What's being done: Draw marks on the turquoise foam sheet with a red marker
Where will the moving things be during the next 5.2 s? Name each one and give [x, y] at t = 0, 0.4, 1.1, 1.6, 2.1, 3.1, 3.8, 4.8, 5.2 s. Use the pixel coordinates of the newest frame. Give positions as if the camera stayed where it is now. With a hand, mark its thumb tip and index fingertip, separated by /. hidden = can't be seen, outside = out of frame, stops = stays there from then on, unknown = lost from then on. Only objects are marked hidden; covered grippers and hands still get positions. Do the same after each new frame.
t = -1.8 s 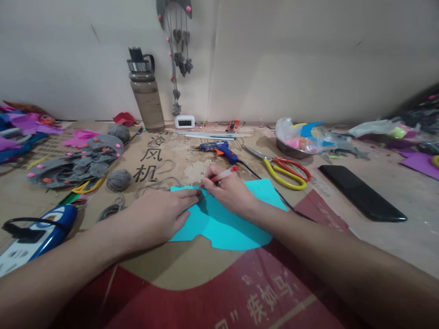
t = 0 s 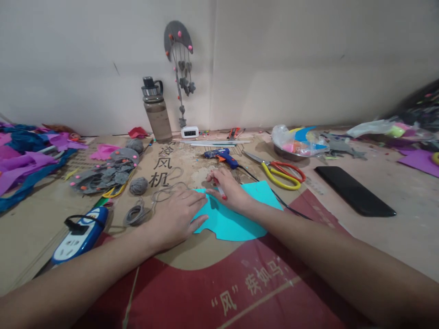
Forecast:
right hand: [208, 190]/[208, 183] [209, 187]/[208, 179] [211, 183]/[214, 189] [211, 185]/[213, 191] [210, 185]/[211, 191] [207, 188]/[210, 193] [209, 183]/[213, 190] [207, 188]/[209, 193] [206, 187]/[210, 193]

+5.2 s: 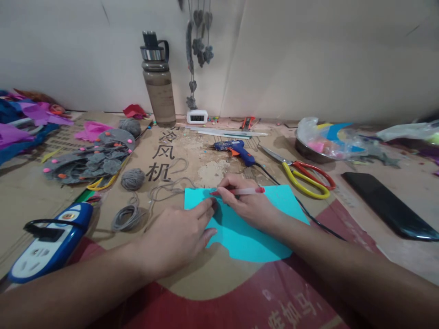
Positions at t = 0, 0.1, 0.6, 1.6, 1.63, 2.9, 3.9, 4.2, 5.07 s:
red marker with translucent barrel: [239, 191] [241, 190] [237, 161] [226, 172] [226, 173] [247, 198] [239, 199] [236, 198] [259, 197]
left hand: [214, 229]/[214, 207] [214, 229]/[215, 208] [214, 230]/[214, 212] [213, 232]/[214, 211] [213, 232]/[214, 211] [213, 226]/[216, 204] [210, 189]/[207, 188] [215, 192]/[210, 187] [215, 196]/[208, 190]
right hand: [219, 188]/[222, 196] [220, 186]/[223, 193] [216, 172]/[218, 175] [211, 182]/[214, 187] [211, 182]/[213, 187] [226, 190]/[228, 185] [223, 196]/[228, 189] [224, 196]/[228, 188] [234, 187]/[234, 183]

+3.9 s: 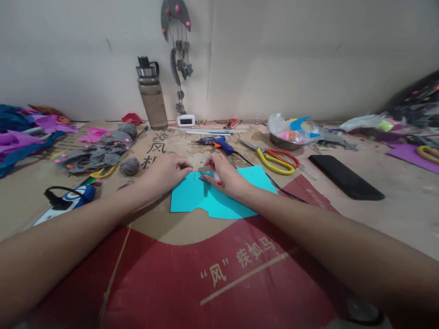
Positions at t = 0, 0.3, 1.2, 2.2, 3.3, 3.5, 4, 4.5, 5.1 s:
red marker with translucent barrel: [216, 176] [214, 176] [228, 169] [215, 173] stops
left hand: [191, 169]/[191, 171] [198, 174]/[195, 173] [199, 179]/[194, 175] stops
right hand: [204, 175]/[207, 168] [204, 176]/[206, 167] [208, 163]/[209, 161] [196, 176]/[200, 179] [197, 176]/[202, 180] [197, 175]/[202, 180] [198, 175]/[202, 180] stops

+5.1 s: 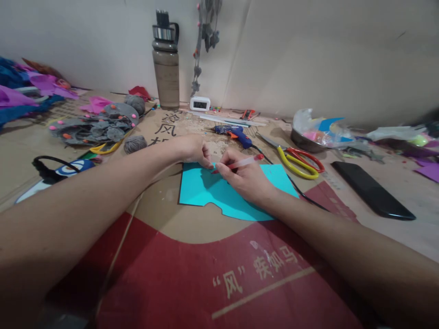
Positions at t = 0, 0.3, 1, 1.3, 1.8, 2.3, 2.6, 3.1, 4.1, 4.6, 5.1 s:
red marker with translucent barrel: [239, 164] [240, 163] [242, 160] [243, 159] [244, 159] [246, 158] [247, 157] [246, 156] [248, 156] [245, 160] [255, 155]
left hand: [208, 168]/[206, 164] [208, 167]/[205, 164] [211, 167]/[205, 163] [212, 168]/[205, 164] [212, 168]/[204, 163] [212, 168]/[204, 164] [212, 168]/[204, 163] [211, 168]/[204, 163] [193, 155]/[195, 158] [192, 173]/[198, 176] [196, 159]/[198, 162]
right hand: [217, 165]/[221, 172] [217, 164]/[222, 172] [220, 162]/[226, 169] [221, 161]/[227, 168] [222, 161]/[227, 168] [225, 161]/[230, 168] [226, 159]/[230, 166] [226, 157]/[230, 164] [229, 151]/[226, 152] [227, 154]/[224, 155] [234, 146]/[229, 147]

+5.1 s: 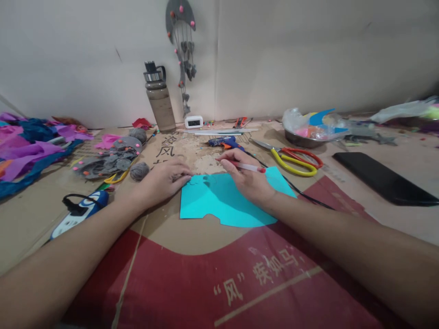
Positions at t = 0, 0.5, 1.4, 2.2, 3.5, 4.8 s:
red marker with translucent barrel: [243, 165] [230, 189] [227, 194] [234, 179] [228, 282] [224, 187]
left hand: [192, 176]/[195, 178] [196, 179]/[197, 179] [186, 173]/[189, 171] [187, 185]/[198, 189] [183, 184]/[195, 187] [180, 185]/[195, 188]
right hand: [223, 160]/[220, 161] [211, 181]/[203, 176] [207, 191]/[195, 181] [214, 174]/[204, 168] [197, 274]/[175, 268] [205, 184]/[196, 178]

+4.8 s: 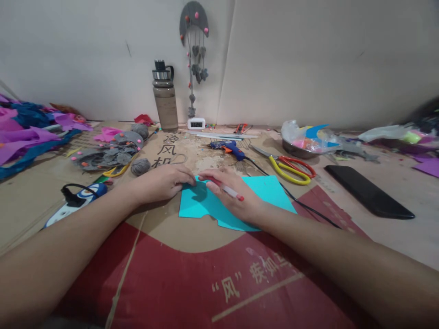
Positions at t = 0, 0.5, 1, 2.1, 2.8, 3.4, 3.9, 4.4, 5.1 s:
red marker with translucent barrel: [226, 188] [220, 191] [233, 181] [224, 147] [217, 161] stops
left hand: [181, 183]/[196, 188] [177, 170]/[188, 176] [185, 181]/[195, 188] stops
right hand: [208, 184]/[199, 177] [205, 189]/[196, 184] [213, 176]/[205, 169] [204, 155]/[205, 160] [204, 168]/[208, 178] [202, 170]/[206, 179] stops

